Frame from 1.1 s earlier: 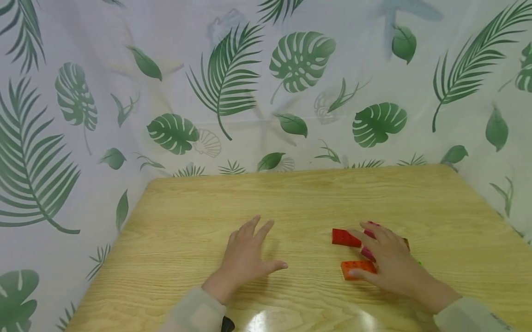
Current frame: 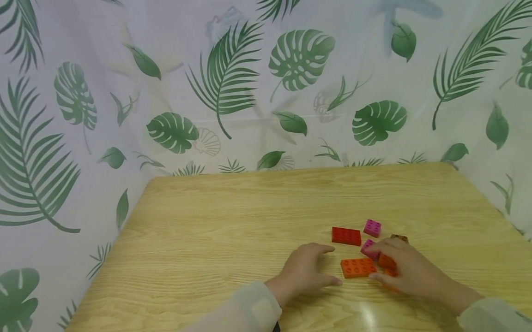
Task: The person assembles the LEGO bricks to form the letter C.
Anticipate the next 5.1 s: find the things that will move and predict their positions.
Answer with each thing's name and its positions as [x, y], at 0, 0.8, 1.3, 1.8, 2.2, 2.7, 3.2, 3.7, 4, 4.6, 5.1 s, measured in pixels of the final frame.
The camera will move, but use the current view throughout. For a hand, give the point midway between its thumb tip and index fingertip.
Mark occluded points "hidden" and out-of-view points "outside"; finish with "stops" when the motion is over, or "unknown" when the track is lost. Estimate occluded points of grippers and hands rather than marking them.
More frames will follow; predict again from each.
long orange 2x4 brick: [358, 267] [359, 267] [356, 266] [331, 257] [310, 256] [292, 257] [286, 256] stops
left hand: [341, 256] [350, 259] [347, 257] [326, 250] [306, 248] [290, 248] stops
right hand: [365, 256] [364, 259] [361, 257] [339, 250] [320, 249] [304, 249] [299, 249] [299, 247] [307, 238] [333, 236] [355, 244]

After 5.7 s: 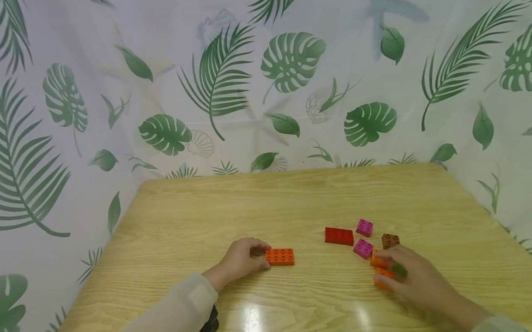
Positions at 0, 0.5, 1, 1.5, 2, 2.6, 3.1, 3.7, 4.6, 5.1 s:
small orange 2x2 brick: [382, 279] [382, 279] [384, 278] [376, 268] [344, 259] [309, 249] [297, 250] stops
right hand: [372, 259] [384, 269] [381, 270] [375, 262] [345, 252] [314, 243] [302, 244] [299, 245] [300, 243] [316, 240]

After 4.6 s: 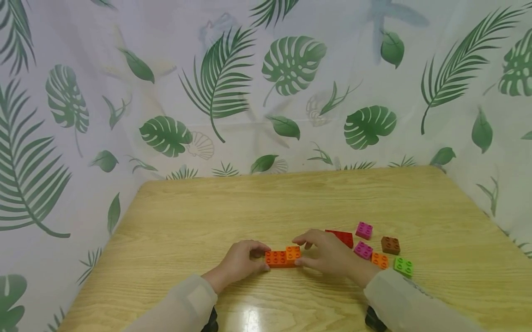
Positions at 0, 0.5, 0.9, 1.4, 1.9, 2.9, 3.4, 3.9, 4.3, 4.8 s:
lime green 2x2 brick: [403, 267] [403, 267] [403, 267] [403, 267] [403, 267] [406, 265] [402, 244] [371, 242] [342, 243] [317, 241]
right hand: [300, 245] [316, 242] [339, 241] [367, 243] [391, 251] [399, 257] [397, 239] [366, 237] [342, 238] [319, 235]

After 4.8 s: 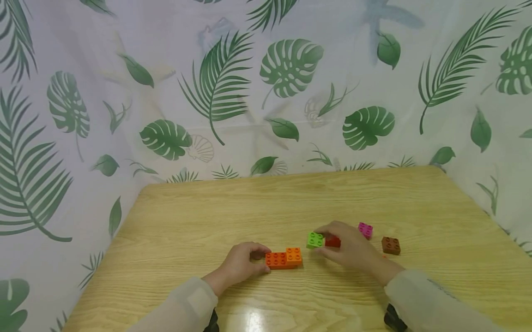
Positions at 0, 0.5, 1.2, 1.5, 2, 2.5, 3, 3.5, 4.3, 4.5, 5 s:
lime green 2x2 brick: [315, 241] [291, 240] [272, 250] [270, 251] [266, 256] stops
right hand: [319, 236] [297, 236] [280, 244] [278, 246] [274, 250] [273, 251] [275, 251] [274, 251] [275, 248] [280, 245] [303, 243]

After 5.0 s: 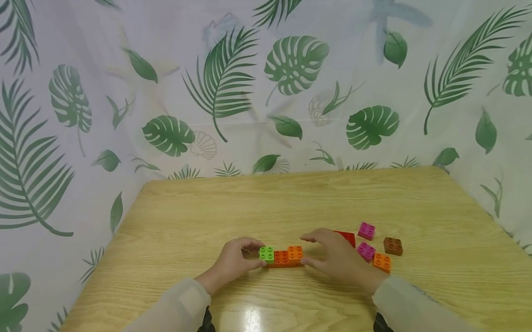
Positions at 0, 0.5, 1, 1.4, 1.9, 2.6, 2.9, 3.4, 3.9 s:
small orange 2x2 brick: [382, 263] [382, 263] [382, 263] [382, 263] [382, 262] [371, 244] [346, 240] [312, 239] [286, 241]
right hand: [305, 242] [334, 241] [361, 244] [373, 251] [377, 254] [368, 240] [346, 236] [315, 234] [292, 236]

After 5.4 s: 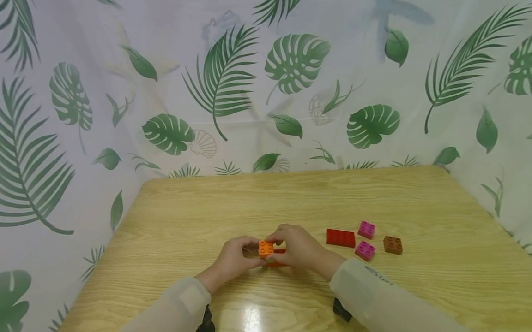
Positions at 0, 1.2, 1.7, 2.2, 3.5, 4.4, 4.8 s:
brown 2x2 brick: [393, 244] [393, 244] [393, 244] [393, 244] [393, 244] [362, 221] [329, 223]
right hand: [274, 244] [277, 241] [306, 237] [344, 229] [388, 236] [359, 220] [330, 221]

